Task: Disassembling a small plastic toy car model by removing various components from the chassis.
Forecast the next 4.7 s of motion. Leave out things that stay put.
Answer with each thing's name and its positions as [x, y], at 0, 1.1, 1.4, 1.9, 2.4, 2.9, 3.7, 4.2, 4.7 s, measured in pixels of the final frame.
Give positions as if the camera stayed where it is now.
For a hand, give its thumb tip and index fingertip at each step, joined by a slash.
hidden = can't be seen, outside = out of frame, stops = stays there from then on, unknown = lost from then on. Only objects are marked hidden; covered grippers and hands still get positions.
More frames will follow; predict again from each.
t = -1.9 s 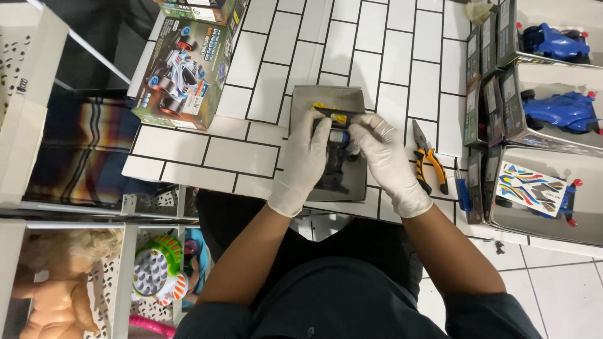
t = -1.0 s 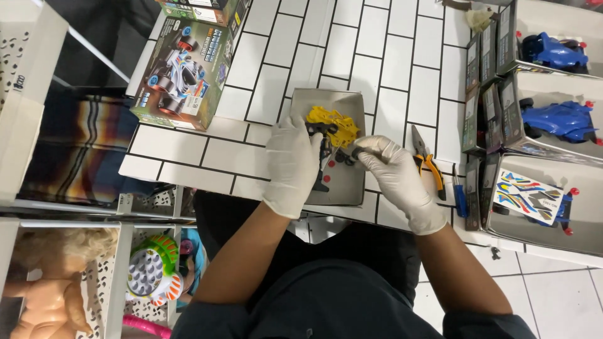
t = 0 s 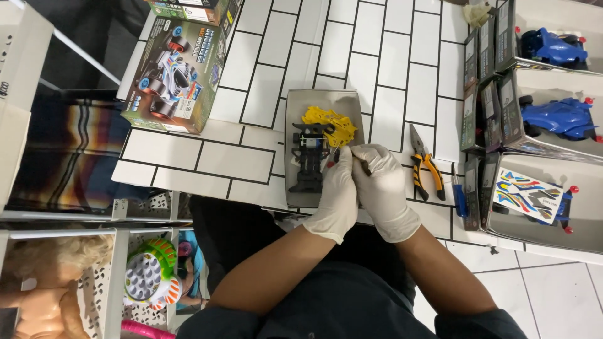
black toy car chassis: [310, 158] [310, 158] [307, 160] [323, 128] [309, 147] [306, 156] [320, 148] [309, 145] [303, 143]
small black wheel with axle: hidden hidden hidden hidden [339, 140] [351, 144] [366, 142] [362, 151] [356, 149]
left hand: [352, 142]/[346, 151] [274, 147]/[278, 128] [263, 151]/[267, 131] [278, 155]/[269, 133] [341, 132]/[331, 124] [339, 139]/[323, 134] [348, 130]/[328, 126] [336, 122]/[327, 125] [328, 136]/[320, 133]
right hand: [350, 156]/[350, 152] [354, 144]/[338, 137] [312, 149]/[304, 110] [336, 130]/[346, 106] [336, 149]/[338, 131] [346, 142]/[341, 135] [371, 124]/[369, 121] [338, 153]/[338, 143] [340, 149]/[340, 148]

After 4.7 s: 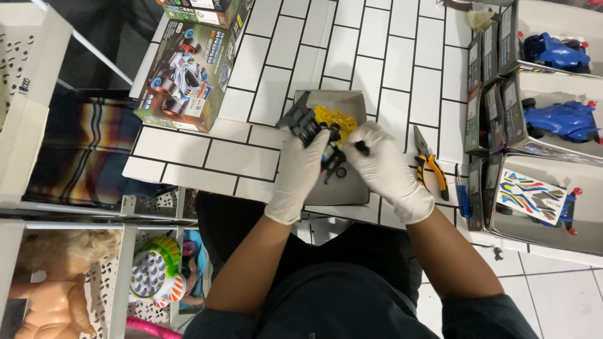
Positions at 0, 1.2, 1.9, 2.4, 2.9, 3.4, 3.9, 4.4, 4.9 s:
black toy car chassis: [314, 135] [312, 149] [312, 149] [312, 149] [312, 149] [312, 149] [312, 149] [304, 168] [334, 167]
small black wheel with axle: [362, 148] [346, 152] hidden hidden hidden hidden hidden hidden hidden
left hand: [335, 134]/[327, 132] [351, 158]/[352, 147] [330, 137]/[337, 126] [363, 141]/[368, 137] [354, 134]/[366, 141] [351, 132]/[356, 137] [310, 130]/[308, 126] [287, 143]/[273, 119] [343, 140]/[339, 123]
right hand: [346, 147]/[347, 146] [344, 151]/[348, 170] [356, 141]/[349, 127] [353, 146]/[354, 137] [359, 146]/[357, 141] [357, 145]/[354, 141] [361, 144]/[346, 140] [311, 146]/[305, 115] [334, 143]/[334, 127]

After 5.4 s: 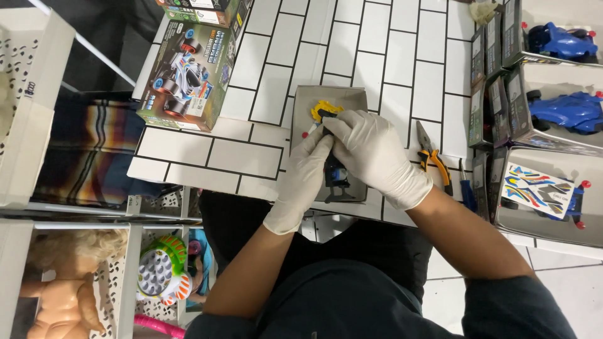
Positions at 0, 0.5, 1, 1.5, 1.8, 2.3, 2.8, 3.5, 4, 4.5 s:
black toy car chassis: [334, 158] [320, 151] [305, 146] [317, 155] [322, 157] [319, 145] [325, 147] [309, 132] [316, 147] [325, 149]
left hand: [336, 133]/[335, 119] [333, 132]/[329, 122] [314, 127]/[307, 123] [324, 133]/[323, 126] [319, 139]/[321, 132] [319, 130]/[319, 122] [325, 127]/[321, 123] [308, 113]/[303, 111] [318, 116]/[314, 111] [322, 125]/[319, 121]
right hand: [338, 138]/[333, 130] [341, 122]/[329, 113] [342, 132]/[330, 123] [329, 138]/[327, 136] [331, 142]/[332, 141] [338, 139]/[339, 135] [331, 143]/[330, 141] [334, 161]/[328, 147] [335, 170]/[333, 163] [332, 175]/[335, 167]

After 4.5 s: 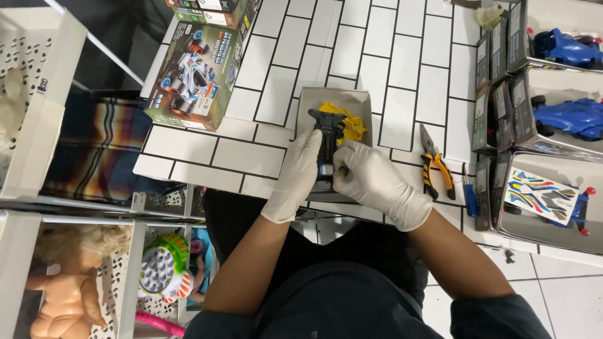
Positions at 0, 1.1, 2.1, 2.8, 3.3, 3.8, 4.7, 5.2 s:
black toy car chassis: [326, 148] [319, 145] [319, 145] [319, 145] [319, 145] [319, 145] [309, 147] [317, 137]
orange-handled pliers: [432, 160] [434, 159] [375, 182] [356, 185] [398, 177] [427, 161] stops
left hand: [324, 125]/[322, 122] [325, 142]/[335, 136] [337, 155]/[349, 161] [340, 155]/[347, 154] [341, 147]/[333, 133] [303, 147]/[300, 134] [300, 154]/[291, 140] [324, 147]/[321, 136]
right hand: [333, 175]/[337, 167] [417, 173]/[443, 163] [377, 185]/[363, 174] [359, 199]/[352, 168] [385, 189]/[384, 164] [415, 173]/[431, 150] [323, 178]/[312, 153] [332, 180]/[328, 150]

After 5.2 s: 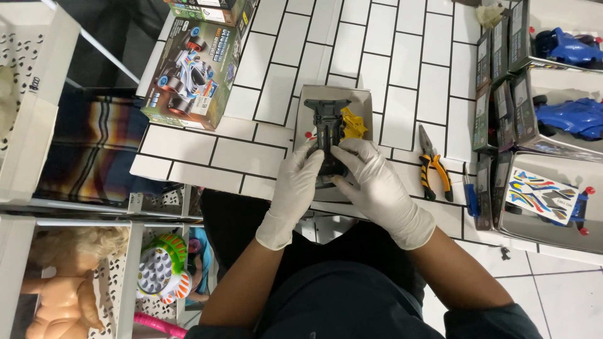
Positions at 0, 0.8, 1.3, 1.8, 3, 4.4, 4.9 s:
black toy car chassis: [328, 141] [316, 140] [321, 140] [324, 141] [329, 141] [325, 143] [322, 145]
left hand: [328, 148]/[324, 136] [313, 146]/[310, 136] [314, 149]/[316, 137] [315, 150]/[319, 138] [316, 151]/[322, 139] [320, 152]/[324, 142] [312, 148]/[314, 134]
right hand: [336, 181]/[331, 150] [343, 156]/[342, 149] [327, 166]/[321, 152] [325, 165]/[320, 153] [334, 165]/[327, 159] [331, 163]/[334, 163] [337, 161]/[334, 158]

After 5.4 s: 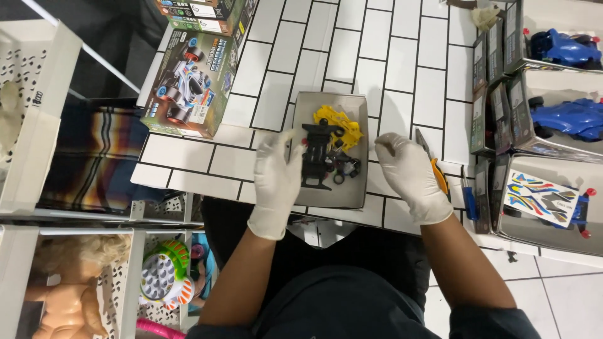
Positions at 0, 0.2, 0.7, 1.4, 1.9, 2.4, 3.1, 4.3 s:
gray cardboard parts tray: [329, 151] [329, 151] [330, 152] [333, 144] [333, 151] [338, 146] [324, 123] [321, 132]
printed toy box lid: hidden hidden hidden hidden hidden [338, 204] [338, 191] [360, 77]
left hand: [301, 149]/[294, 135] [297, 145]/[287, 132] [299, 136]/[289, 132] [299, 122]/[296, 118] [300, 128]/[297, 97] [310, 133]/[301, 105] [282, 103]/[289, 81] [293, 107]/[278, 102]
right hand: [376, 148]/[372, 142] [365, 148]/[371, 136] [364, 138]/[371, 136] [374, 127]/[375, 129] [367, 142]/[372, 141] [380, 132]/[377, 132] [376, 100]/[370, 104] [366, 83]/[380, 68]

